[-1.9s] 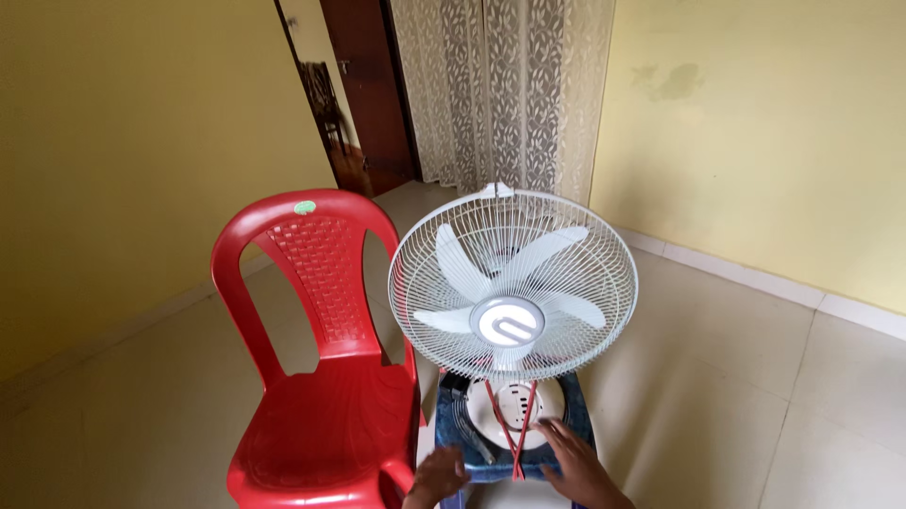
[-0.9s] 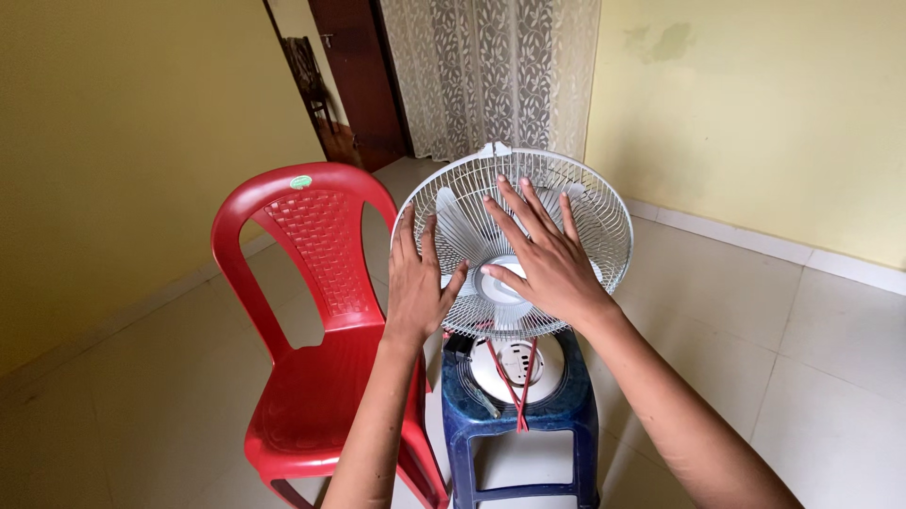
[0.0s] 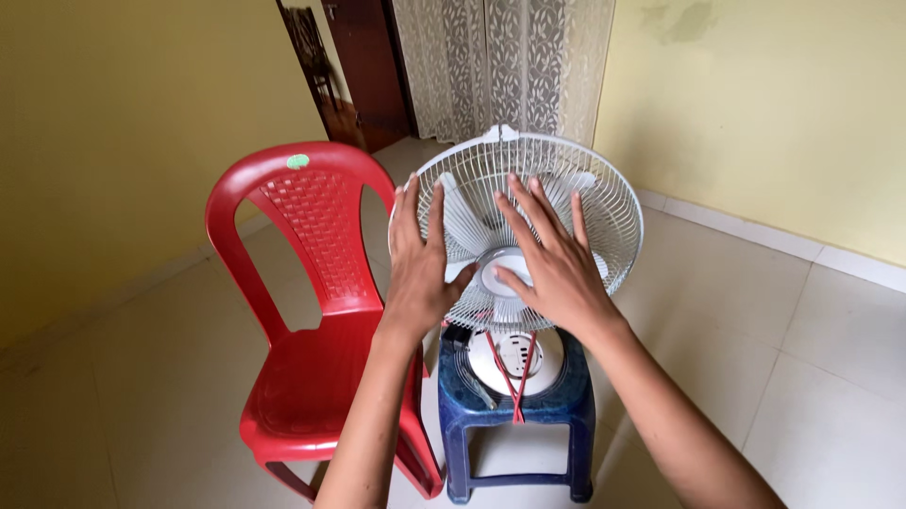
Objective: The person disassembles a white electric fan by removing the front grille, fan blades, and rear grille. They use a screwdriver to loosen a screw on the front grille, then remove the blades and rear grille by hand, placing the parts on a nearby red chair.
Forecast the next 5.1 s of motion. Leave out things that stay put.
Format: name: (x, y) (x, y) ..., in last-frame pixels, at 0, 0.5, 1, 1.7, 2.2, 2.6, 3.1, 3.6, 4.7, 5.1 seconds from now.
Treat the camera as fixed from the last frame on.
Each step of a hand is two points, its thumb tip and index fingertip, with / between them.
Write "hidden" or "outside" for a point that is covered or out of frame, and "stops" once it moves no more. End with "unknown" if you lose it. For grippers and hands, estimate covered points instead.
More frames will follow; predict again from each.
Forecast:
grey-green screwdriver: (477, 387) (477, 387) (493, 383) (546, 161) (531, 127) (543, 123) (548, 119) (549, 118) (539, 125) (537, 124)
left hand: (475, 272)/(435, 182) (469, 305)/(442, 230) (448, 370)/(432, 310) (490, 224)/(428, 147) (504, 223)/(447, 144) (500, 221)/(445, 141) (511, 225)/(447, 144) stops
right hand: (495, 271)/(500, 194) (479, 331)/(480, 297) (494, 391)/(497, 384) (555, 181)/(557, 172) (546, 146)/(548, 129) (556, 140)/(555, 122) (549, 132)/(545, 127) (547, 130)/(543, 122) (557, 117)/(568, 147) (554, 122)/(552, 144)

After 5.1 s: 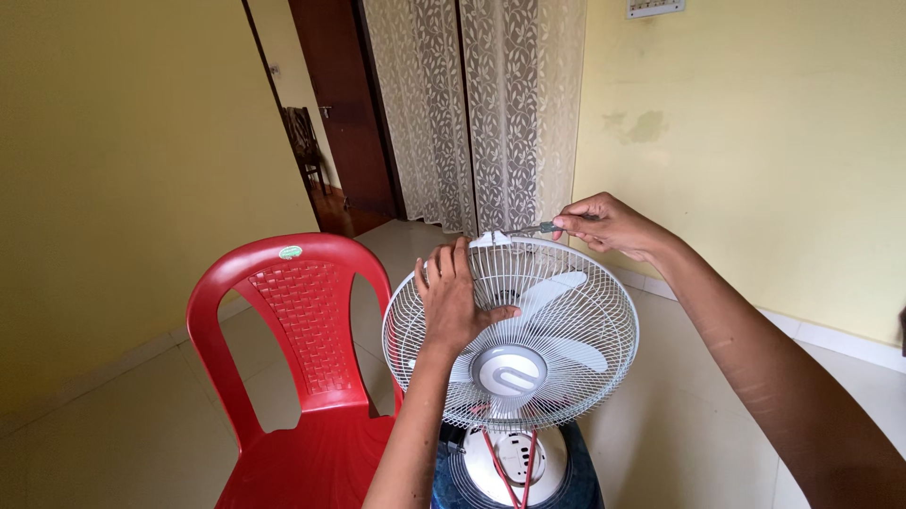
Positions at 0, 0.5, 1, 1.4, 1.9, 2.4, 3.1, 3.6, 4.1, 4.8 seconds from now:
right hand: (558, 222)/(555, 240) (556, 238)/(563, 230) (560, 225)/(557, 229) (560, 219)/(561, 242) (561, 213)/(563, 234) (577, 207)/(568, 228) (570, 220)/(565, 230) (568, 224)/(570, 228) (571, 221)/(571, 224) (571, 207)/(566, 225)

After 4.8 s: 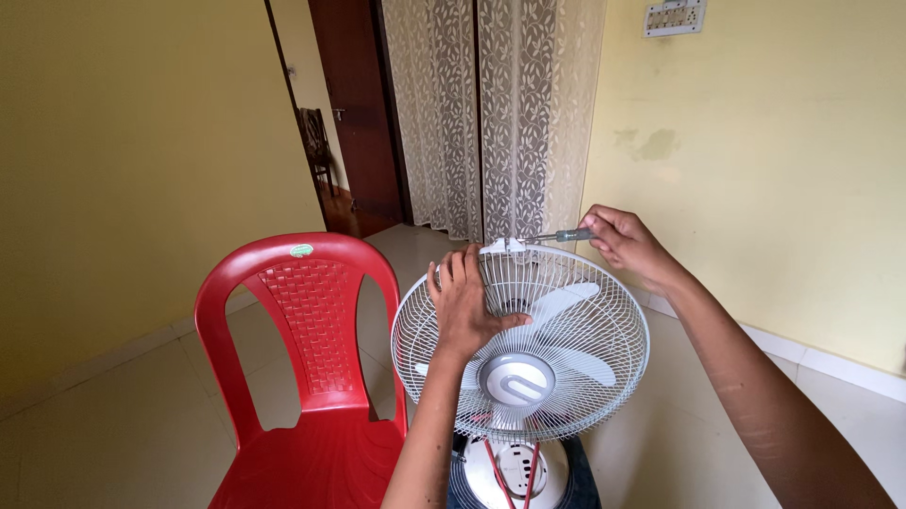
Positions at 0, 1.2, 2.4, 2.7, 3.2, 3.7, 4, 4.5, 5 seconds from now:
grey-green screwdriver: (568, 235) (570, 239) (569, 234) (568, 233) (566, 237) (605, 236) (539, 373) (485, 488) (502, 431)
right hand: (587, 219)/(581, 237) (589, 223)/(581, 243) (588, 224)/(583, 236) (585, 232)/(582, 233) (581, 239)/(575, 236) (624, 251)/(616, 237) (532, 481)/(528, 462) (482, 505)/(477, 494) (585, 372)/(578, 350)

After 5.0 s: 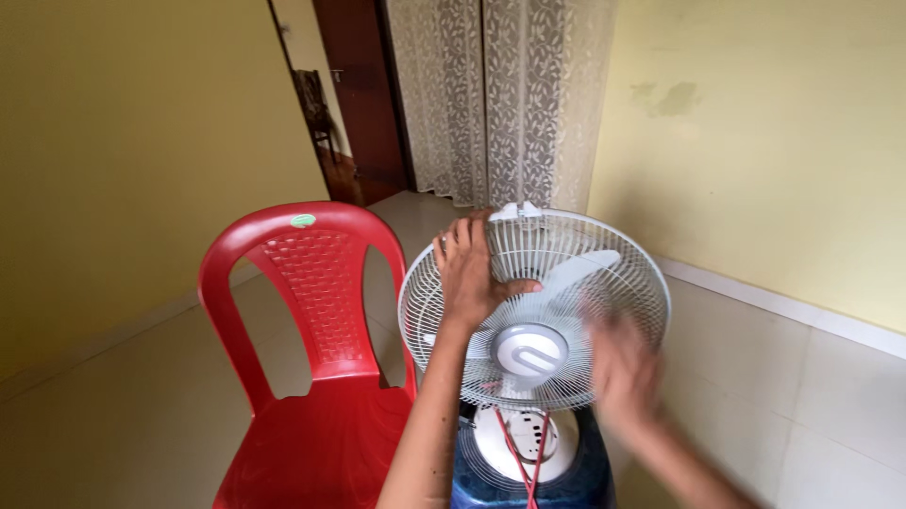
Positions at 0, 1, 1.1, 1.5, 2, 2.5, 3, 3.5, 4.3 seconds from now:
grey-green screwdriver: (510, 401) (575, 200) (575, 198) (582, 198) (530, 395) (490, 462) (498, 479) stops
right hand: (597, 343)/(589, 321) (581, 209)/(573, 190) (583, 208)/(575, 189) (590, 203)/(582, 188) (543, 401)/(534, 391) (490, 474)/(496, 456) (579, 387)/(542, 383) (587, 381)/(542, 356) (588, 381)/(540, 357)

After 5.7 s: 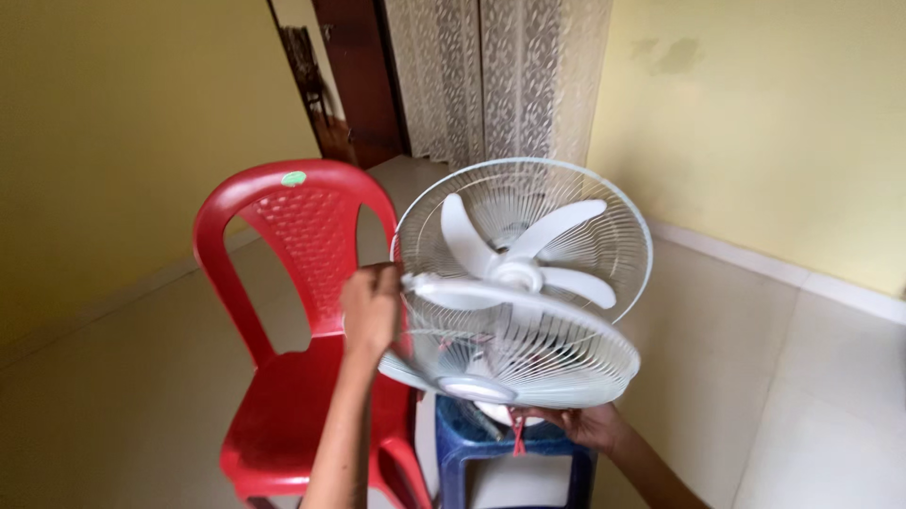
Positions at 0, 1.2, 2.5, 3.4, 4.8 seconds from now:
white front fan grille: (498, 346) (325, 415) (316, 402) stops
left hand: (389, 270)/(394, 286) (239, 446)/(237, 434) (384, 397)/(372, 371) (413, 293)/(401, 240) (479, 212)/(448, 210)
right hand: (568, 369)/(526, 382) (417, 390)/(415, 371) (432, 392)/(417, 346) (594, 306)/(651, 260) (514, 294)/(526, 291)

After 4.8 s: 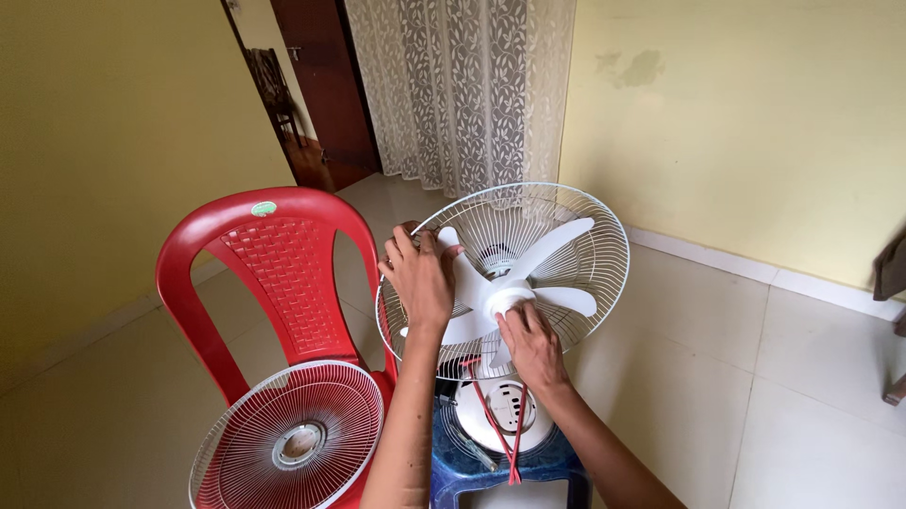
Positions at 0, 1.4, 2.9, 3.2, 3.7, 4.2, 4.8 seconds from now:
left hand: (460, 241)/(427, 238) (446, 252)/(435, 243) stops
right hand: (499, 321)/(511, 318) (503, 322)/(532, 315) (511, 322)/(525, 312) (511, 324)/(519, 312) (509, 326)/(522, 307) (507, 325)/(528, 317) (510, 325)/(527, 321)

